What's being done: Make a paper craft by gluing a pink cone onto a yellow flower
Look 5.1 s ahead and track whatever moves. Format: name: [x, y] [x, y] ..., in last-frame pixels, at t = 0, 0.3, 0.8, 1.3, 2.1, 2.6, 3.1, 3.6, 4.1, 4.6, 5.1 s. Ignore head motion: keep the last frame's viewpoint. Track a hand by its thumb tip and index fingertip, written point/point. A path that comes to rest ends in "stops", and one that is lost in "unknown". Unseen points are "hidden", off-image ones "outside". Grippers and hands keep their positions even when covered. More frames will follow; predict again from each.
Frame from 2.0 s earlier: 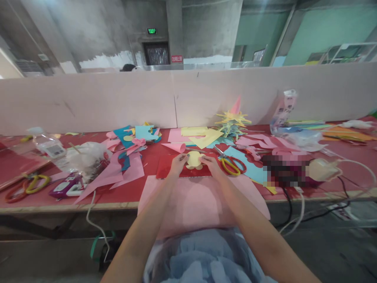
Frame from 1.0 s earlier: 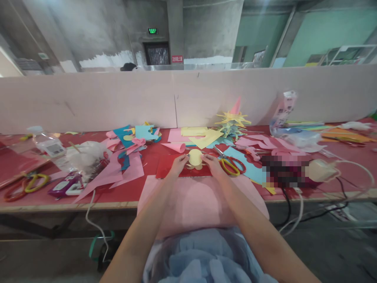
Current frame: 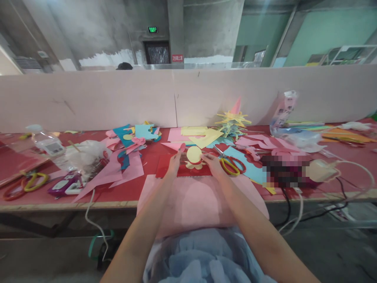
yellow paper circle: [194, 154] [193, 155] [194, 155] [193, 154] [163, 151] [159, 158] stops
pink paper cone: [176, 146] [176, 146] [176, 146] [176, 146] [176, 146] [176, 146] [176, 146] [175, 145] [179, 149] [198, 152] [194, 155]
left hand: [181, 150]/[187, 155] [189, 154]/[189, 157] [193, 159]/[192, 159] [192, 158]/[191, 158] [161, 153]/[155, 150] [189, 163]/[188, 155] [190, 164]/[188, 157] [183, 145]/[173, 141] [175, 148]/[174, 142] [192, 165]/[196, 148] [189, 158]/[189, 146]
right hand: [202, 156]/[201, 157] [202, 156]/[200, 157] [201, 157]/[200, 158] [201, 157]/[200, 158] [207, 152]/[202, 155] [209, 154]/[208, 154] [206, 155]/[206, 154] [209, 156]/[207, 155] [208, 154]/[205, 155] [201, 155]/[201, 150] [203, 156]/[201, 152]

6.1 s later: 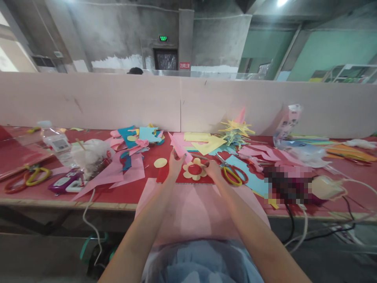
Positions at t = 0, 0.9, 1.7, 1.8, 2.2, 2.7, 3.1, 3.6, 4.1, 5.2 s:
yellow paper flower: hidden [196, 142] [191, 171] [191, 171] [191, 171] [191, 171] [191, 171] [191, 171] [191, 167] [187, 162]
pink paper cone: [178, 146] [194, 155] [191, 160] [191, 160] [191, 160] [191, 154] [191, 159] [191, 159] [191, 148] [186, 131]
left hand: [184, 154]/[177, 147] [196, 168]/[193, 157] [171, 155]/[172, 150] [172, 155]/[173, 151] [182, 154]/[182, 150] [193, 163]/[191, 154] [188, 158]/[188, 152] [182, 161]/[182, 158] [183, 165]/[183, 161] [179, 160]/[179, 157]

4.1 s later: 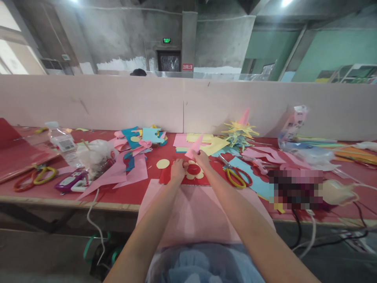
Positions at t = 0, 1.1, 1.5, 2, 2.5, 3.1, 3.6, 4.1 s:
yellow paper flower: [194, 169] [191, 163] [187, 163] stops
pink paper cone: [194, 149] [189, 133] [189, 133] [189, 133] [189, 133] [184, 151] [200, 171] [197, 172]
left hand: [185, 167]/[185, 163] [182, 162]/[182, 158] [180, 162]/[179, 155] [181, 164]/[182, 158] [186, 162]/[186, 156] [194, 160]/[193, 157] [190, 165]/[197, 159] [187, 164]/[196, 160]
right hand: [193, 151]/[195, 154] [209, 167]/[204, 165] [195, 150]/[195, 148] [190, 148]/[192, 145] [199, 153]/[197, 156] [205, 173]/[200, 172] [213, 169]/[205, 165] [203, 173]/[202, 167]

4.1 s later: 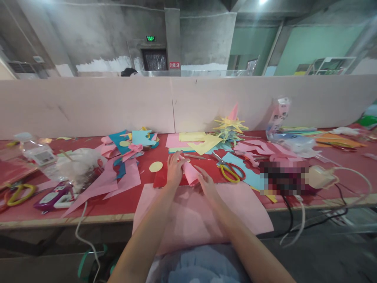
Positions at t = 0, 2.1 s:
pink paper cone: [190, 172] [187, 157]
left hand: [180, 165]/[190, 160] [187, 151]/[187, 151]

